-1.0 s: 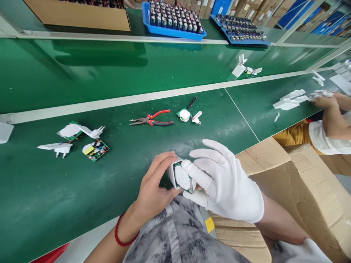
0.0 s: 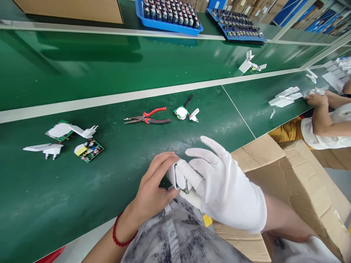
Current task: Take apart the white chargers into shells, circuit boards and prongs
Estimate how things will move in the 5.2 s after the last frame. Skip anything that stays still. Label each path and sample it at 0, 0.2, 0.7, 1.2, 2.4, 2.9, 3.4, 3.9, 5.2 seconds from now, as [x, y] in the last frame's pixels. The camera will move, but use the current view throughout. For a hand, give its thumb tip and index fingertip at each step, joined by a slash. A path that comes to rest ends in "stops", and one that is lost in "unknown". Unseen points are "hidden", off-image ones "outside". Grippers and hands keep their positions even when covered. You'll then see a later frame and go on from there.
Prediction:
white charger shell: [174, 175] [174, 174] [176, 174] [177, 174] [179, 162] [185, 159] [215, 137] [220, 140] [185, 76]
green circuit board with prongs: [182, 178] [181, 177] [181, 175] [183, 171] [182, 161] [183, 157] hidden hidden hidden
left hand: [177, 180]/[180, 160] [176, 179]/[179, 159] [180, 179]/[179, 159] [184, 181]/[179, 160] [184, 169]/[179, 154] [167, 185]/[163, 165] [158, 186]/[160, 174] [158, 187]/[160, 174] unknown
right hand: [187, 179]/[182, 169] [184, 178]/[181, 165] [180, 187]/[180, 160] [175, 187]/[202, 137] [192, 174]/[189, 161] [186, 166]/[179, 159] [202, 143]/[203, 138] [200, 133]/[194, 128] [126, 87]/[120, 71]

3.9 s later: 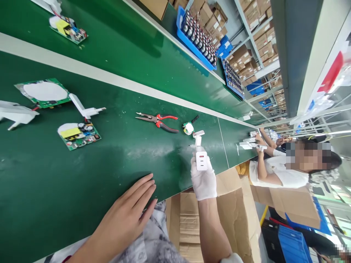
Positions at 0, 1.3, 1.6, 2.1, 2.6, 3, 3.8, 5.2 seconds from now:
white charger shell: [202, 161] [191, 95] stops
white charger shell: hidden hidden hidden hidden hidden [175, 175] [191, 178] [190, 185]
green circuit board with prongs: [69, 29] [69, 29] [88, 27] [276, 112] [266, 195] [219, 183] [228, 183] [210, 189]
right hand: [205, 154]/[201, 148] [149, 81]/[150, 64] [124, 66]/[127, 48] [202, 117]/[185, 104] [228, 183]/[218, 153] [211, 193]/[220, 160] [228, 194]/[228, 161] [203, 202]/[221, 171]

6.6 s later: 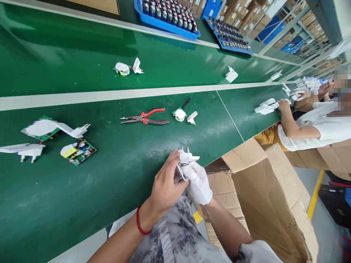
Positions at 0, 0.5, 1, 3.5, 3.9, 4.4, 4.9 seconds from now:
white charger shell: [183, 170] [181, 159] [211, 147] [169, 64] stops
green circuit board with prongs: [185, 165] [183, 153] hidden hidden hidden hidden hidden
green circuit board with prongs: [179, 115] [179, 115] [179, 115] [179, 115] [179, 115] [187, 119] [187, 145]
left hand: [183, 172]/[184, 156] [176, 168]/[180, 150] [167, 181]/[167, 167] [165, 184]/[168, 173] [128, 205]/[132, 190] outside unknown
right hand: [182, 166]/[175, 161] [182, 170]/[176, 158] [210, 153]/[213, 144] [201, 115]/[202, 106] [182, 125]/[187, 115] [187, 126]/[188, 116] [197, 156]/[187, 135]

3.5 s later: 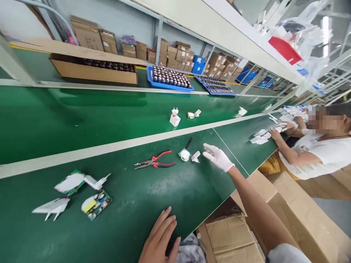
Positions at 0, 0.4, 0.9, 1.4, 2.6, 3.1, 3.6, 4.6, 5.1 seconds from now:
white charger shell: hidden hidden hidden hidden [173, 224] [177, 233] [179, 234] [182, 220] [174, 200]
green circuit board with prongs: [184, 155] [184, 155] [191, 159] [197, 192] [199, 235] [193, 246] [191, 241] [187, 218] hidden
left hand: [176, 236]/[178, 221] outside/[146, 247] outside unknown
right hand: [204, 152]/[203, 144] [188, 163]/[191, 153] [193, 165]/[193, 155] [207, 202]/[195, 177] [208, 240]/[203, 210] [203, 247]/[190, 229] [200, 242]/[183, 226] [192, 239]/[187, 222] [181, 224]/[178, 203]

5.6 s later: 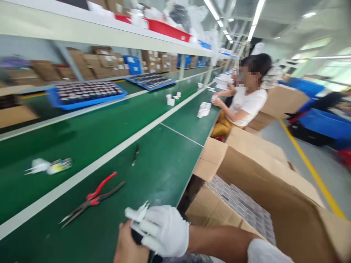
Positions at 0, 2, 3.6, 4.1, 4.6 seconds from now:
white charger shell: [137, 229] hidden [167, 170] [108, 130] [116, 131]

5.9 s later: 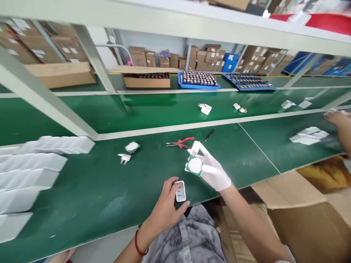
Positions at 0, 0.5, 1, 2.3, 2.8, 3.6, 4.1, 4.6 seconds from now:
white charger shell: [180, 191] [193, 190] [193, 191] [194, 191] [197, 191] [209, 193] [208, 185] [208, 182]
green circuit board with prongs: [194, 166] [203, 192] [199, 192] hidden [202, 191] [212, 193] [209, 186] [209, 183]
left hand: [184, 200]/[184, 188] [194, 195]/[195, 179] [195, 194]/[197, 178] [194, 195]/[199, 179] [198, 196]/[200, 178] [207, 196]/[209, 180] [212, 190]/[207, 174] [210, 187]/[207, 172]
right hand: [199, 167]/[194, 143] [205, 200]/[215, 164] [201, 199]/[213, 168] unknown

